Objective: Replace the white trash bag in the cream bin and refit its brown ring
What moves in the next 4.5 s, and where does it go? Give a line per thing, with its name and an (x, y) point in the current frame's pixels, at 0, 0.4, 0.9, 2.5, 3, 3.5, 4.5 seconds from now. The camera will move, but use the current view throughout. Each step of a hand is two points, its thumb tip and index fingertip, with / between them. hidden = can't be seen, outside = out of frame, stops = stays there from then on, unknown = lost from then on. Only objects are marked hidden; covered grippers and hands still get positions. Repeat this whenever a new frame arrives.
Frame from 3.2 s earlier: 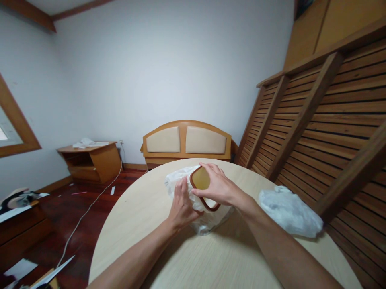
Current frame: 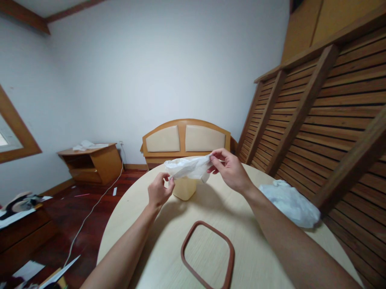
empty white trash bag: (189, 168) (191, 168) (191, 164) (202, 194) (201, 196) (205, 182) (205, 173)
left hand: (171, 179)/(169, 177) (166, 178)/(166, 179) (162, 170)/(163, 169) (180, 181)/(182, 173) (180, 182)/(183, 173) (179, 181)/(182, 171) (159, 168)/(164, 169)
right hand: (208, 155)/(210, 158) (210, 158)/(211, 161) (218, 151)/(217, 151) (208, 181)/(207, 182) (204, 189)/(202, 186) (215, 156)/(212, 151) (246, 144)/(239, 138)

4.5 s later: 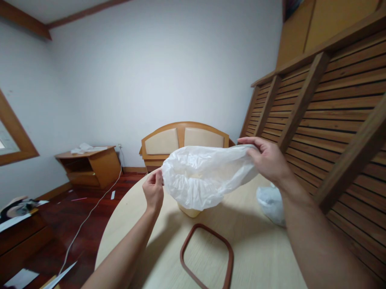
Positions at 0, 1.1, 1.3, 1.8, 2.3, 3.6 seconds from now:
empty white trash bag: (204, 175) (220, 180) (226, 189) (220, 200) (223, 180) (194, 179)
left hand: (159, 170)/(164, 171) (196, 221)/(202, 206) (217, 257)/(239, 242) outside/(271, 277) (207, 198)/(205, 191) (169, 181)/(165, 167)
right hand: (243, 147)/(237, 141) (265, 142)/(254, 141) (280, 134)/(269, 149) (210, 207)/(208, 162) (221, 156)/(216, 154) (214, 178)/(206, 151)

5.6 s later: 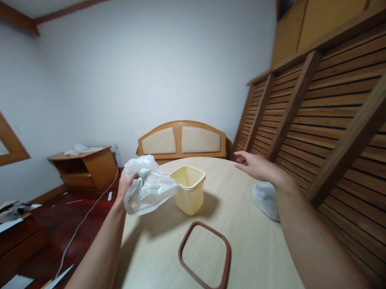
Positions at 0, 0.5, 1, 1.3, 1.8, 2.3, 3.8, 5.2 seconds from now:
empty white trash bag: (148, 187) (157, 203) (153, 199) stops
filled white plastic bag: (267, 201) (267, 201) (251, 200) (235, 208) (222, 226) (213, 227) (206, 214) (202, 210)
left hand: (139, 172)/(137, 168) (158, 182)/(154, 182) (182, 188)/(183, 184) (211, 207)/(210, 191) (205, 191)/(203, 191) (189, 188)/(189, 182) (185, 181)/(189, 171) (167, 174)/(166, 172)
right hand: (236, 164)/(234, 155) (255, 181)/(254, 177) (237, 185)/(237, 184) (226, 192)/(229, 189) (209, 196)/(208, 191) (208, 183)/(208, 183) (208, 170)/(201, 164) (217, 154)/(215, 152)

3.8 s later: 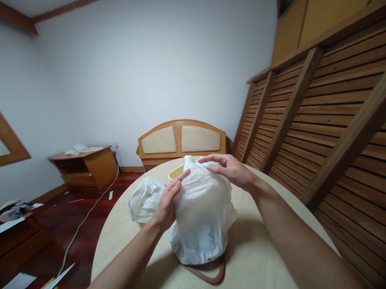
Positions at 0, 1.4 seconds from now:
left hand: (182, 181)/(187, 171) (164, 174)/(163, 172)
right hand: (205, 169)/(198, 164) (214, 153)/(213, 151)

